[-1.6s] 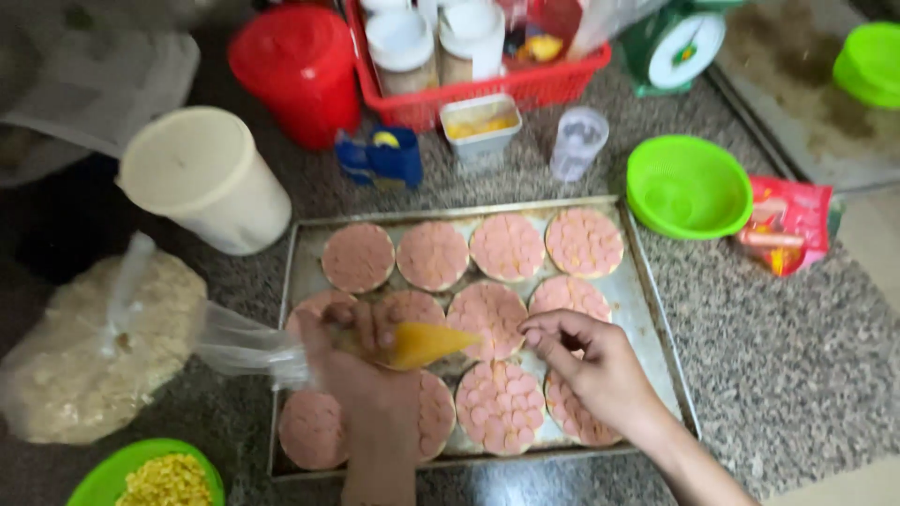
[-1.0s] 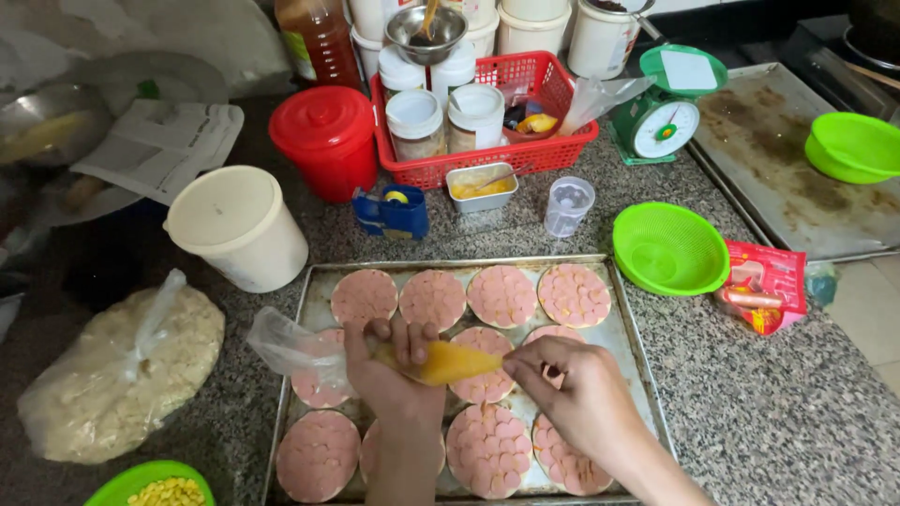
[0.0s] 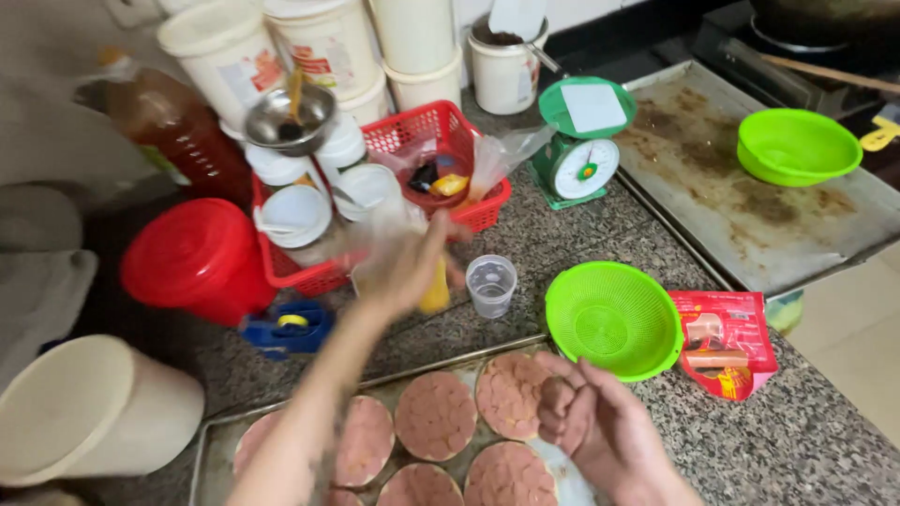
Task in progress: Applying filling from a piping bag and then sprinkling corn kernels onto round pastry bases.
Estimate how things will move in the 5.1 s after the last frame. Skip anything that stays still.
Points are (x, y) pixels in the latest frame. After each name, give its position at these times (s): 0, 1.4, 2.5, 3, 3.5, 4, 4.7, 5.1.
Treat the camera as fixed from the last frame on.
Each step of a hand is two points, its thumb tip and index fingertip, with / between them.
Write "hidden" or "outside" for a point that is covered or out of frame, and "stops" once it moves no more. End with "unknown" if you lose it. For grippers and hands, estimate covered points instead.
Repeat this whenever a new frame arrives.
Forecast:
clear piping bag with yellow filling: (415, 267) (417, 187) stops
green colander of corn kernels: outside outside outside outside outside (761, 495) (748, 490) (763, 500)
left hand: (440, 221)/(454, 222) outside/(321, 473) outside outside outside (669, 493)/(653, 483) (673, 490)/(650, 475) (683, 491)/(648, 467)
right hand: (582, 364)/(534, 364) (424, 410)/(384, 436) outside outside outside (861, 462)/(845, 452) (710, 477)/(713, 471) (787, 449)/(773, 456)

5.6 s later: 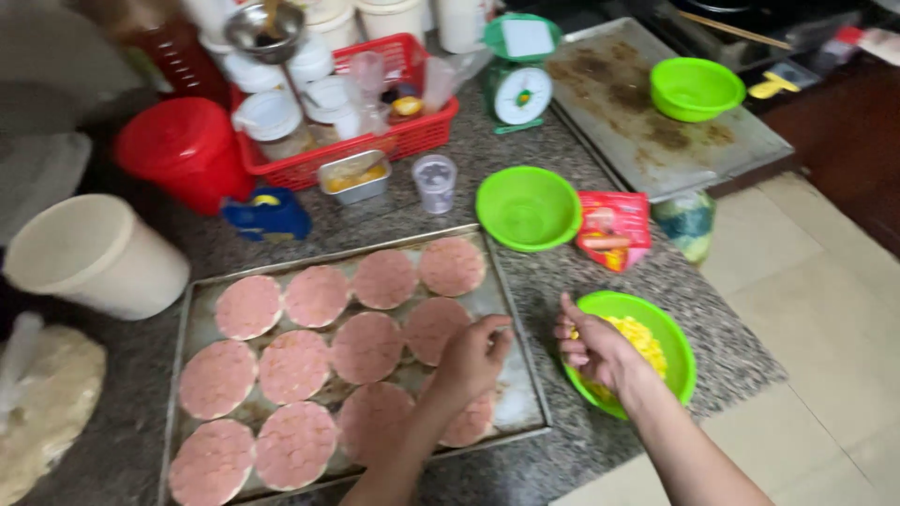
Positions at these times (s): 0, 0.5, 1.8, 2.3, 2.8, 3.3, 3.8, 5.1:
green colander of corn kernels: (630, 354) (630, 354) (630, 354) (630, 354) (630, 354) (630, 354) (630, 354) (615, 367)
handful of corn kernels: (575, 335) (343, 333) (260, 322) (251, 324) (254, 318) (254, 321) (236, 321) (236, 321)
left hand: (505, 335)/(508, 323) (321, 346)/(313, 319) (221, 323)/(231, 320) (204, 335)/(221, 329) (231, 338)/(237, 343) (216, 325)/(217, 311) (188, 322)/(197, 314) (572, 382)/(545, 343)
right hand: (559, 294)/(566, 321) (342, 304)/(327, 321) (260, 319)/(259, 312) (259, 315)/(257, 314) (258, 316)/(263, 314) (263, 307)/(266, 311) (260, 300)/(261, 305) (580, 353)/(596, 355)

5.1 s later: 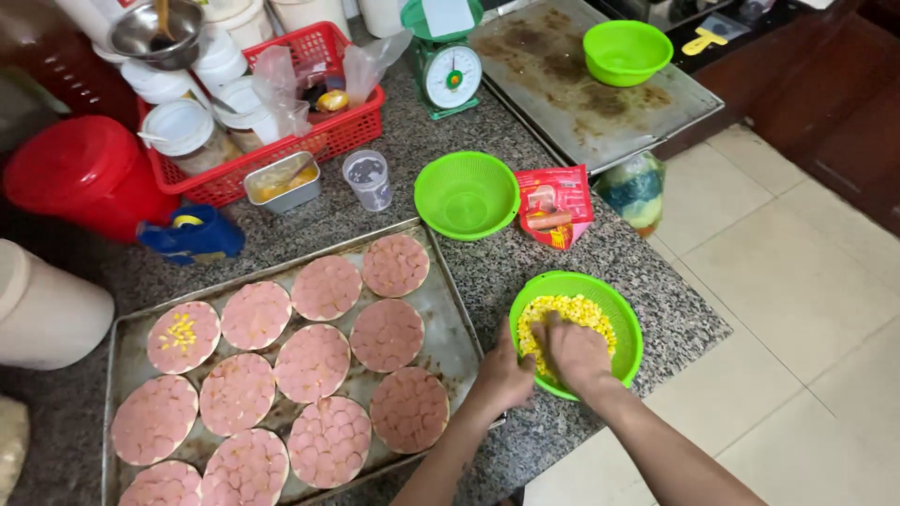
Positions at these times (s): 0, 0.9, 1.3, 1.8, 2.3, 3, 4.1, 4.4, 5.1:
handful of corn kernels: hidden hidden (426, 326) (230, 337) (231, 330) (228, 331) (229, 330) (230, 329) (225, 318)
left hand: (534, 359)/(505, 321) (453, 344)/(457, 322) (398, 336)/(396, 312) (232, 342)/(239, 326) (223, 330)/(231, 325) (218, 334)/(231, 322) (219, 334)/(223, 326) (214, 335)/(225, 324) (211, 349)/(220, 330)
right hand: (539, 327)/(556, 325) (588, 285)/(580, 300) (419, 292)/(420, 313) (224, 318)/(228, 329) (244, 321)/(254, 318) (257, 323)/(255, 319) (254, 312)/(254, 315) (254, 313)/(255, 312) (263, 312)/(263, 315)

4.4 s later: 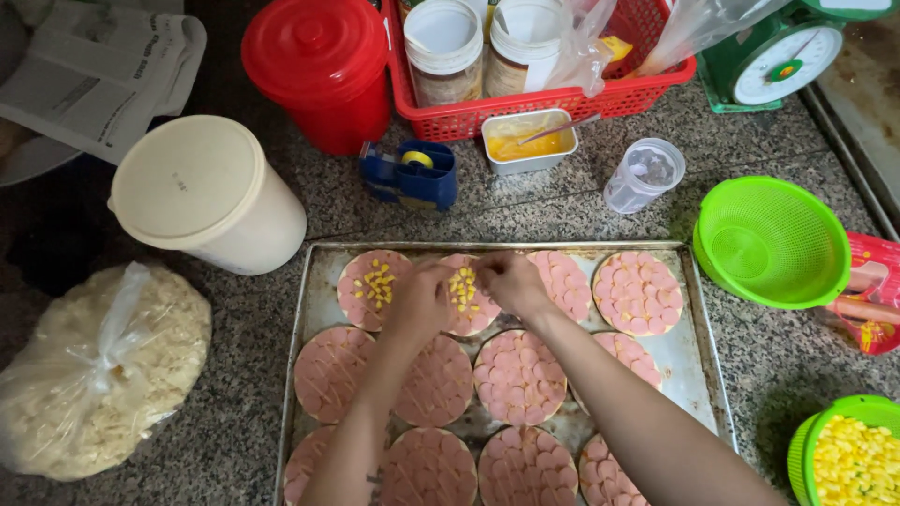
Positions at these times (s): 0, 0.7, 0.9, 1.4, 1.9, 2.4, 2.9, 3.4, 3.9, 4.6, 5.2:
green colander of corn kernels: (854, 455) (854, 455) (854, 455) (854, 455) (820, 428) (785, 404) (831, 410) (864, 428) stops
handful of corn kernels: hidden hidden hidden hidden hidden hidden hidden hidden (681, 315) (537, 286) (535, 291)
left hand: (446, 289)/(456, 279) (442, 304)/(453, 286) (436, 301)/(446, 281) (548, 312)/(560, 289) (801, 441)/(781, 393) (732, 383)/(721, 344) (778, 367)/(762, 327) (813, 384)/(802, 352) (697, 333)/(684, 298) (542, 280)/(545, 275) (530, 283)/(536, 276)
right hand: (480, 275)/(474, 272) (483, 275)/(478, 277) (488, 270)/(479, 270) (661, 278)/(646, 292) (808, 397)/(812, 373) (813, 388)/(800, 392) (877, 390)/(850, 380) (864, 377)/(850, 404) (670, 279)/(656, 294) (536, 276)/(538, 271) (551, 274)/(545, 268)

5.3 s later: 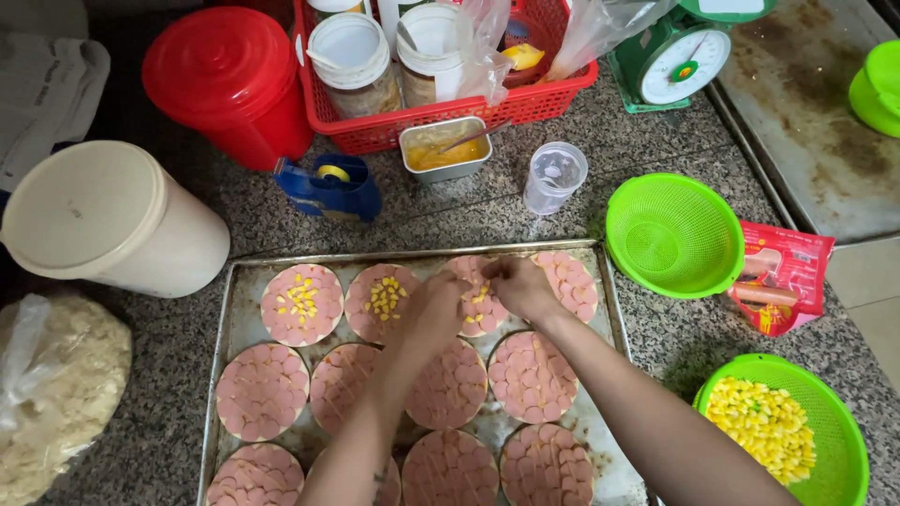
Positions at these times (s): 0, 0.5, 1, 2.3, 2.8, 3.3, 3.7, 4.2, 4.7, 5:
left hand: (462, 302)/(470, 294) (471, 292)/(475, 288) (455, 307)/(461, 308) (451, 280)/(459, 273) (445, 285)/(454, 278) (436, 282)/(442, 275) (438, 282)/(447, 275) (631, 325)/(640, 322) (738, 399)/(756, 391) (716, 403)/(754, 353)
right hand: (492, 282)/(484, 278) (492, 279)/(483, 275) (489, 279)/(486, 274) (521, 267)/(511, 271) (498, 264)/(502, 260) (492, 259)/(493, 256) (475, 261)/(472, 258) (696, 284)/(676, 304) (791, 384)/(762, 364) (748, 416)/(731, 374)

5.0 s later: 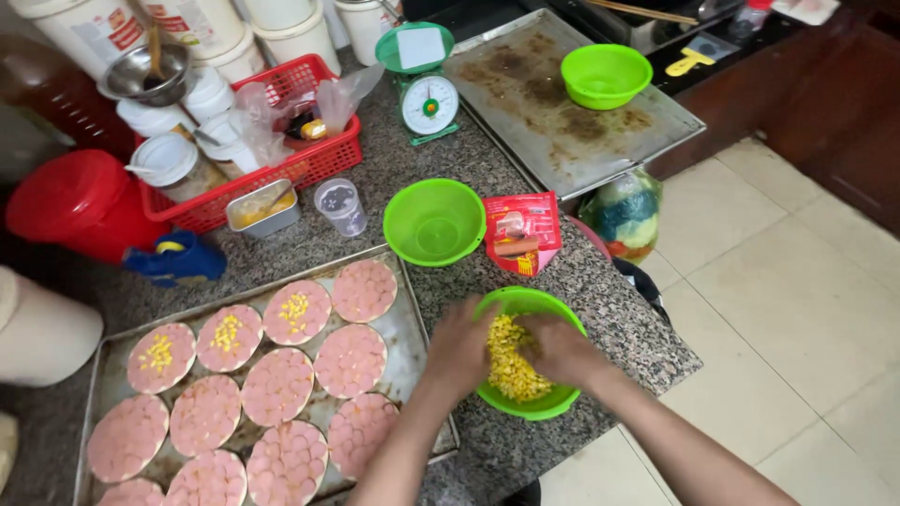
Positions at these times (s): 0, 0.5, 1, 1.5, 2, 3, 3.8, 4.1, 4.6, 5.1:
handful of corn kernels: hidden hidden hidden (558, 329) (409, 302) (372, 296) (363, 296) (366, 291) (360, 299) (359, 297)
left hand: (484, 349)/(501, 302) (473, 356)/(459, 322) (474, 345)/(469, 323) (458, 331)/(462, 315) (418, 313)/(407, 287) (358, 294)/(371, 289) (352, 307)/(362, 305) (364, 314)/(371, 310) (349, 307)/(359, 301) (341, 302)/(352, 291)
right hand: (520, 354)/(513, 327) (508, 344)/(514, 341) (513, 298)/(520, 322) (545, 296)/(544, 313) (414, 289)/(410, 295) (391, 286)/(392, 286) (384, 291)/(382, 289) (394, 300)/(390, 295) (384, 296)/(383, 293) (385, 289)/(379, 283)

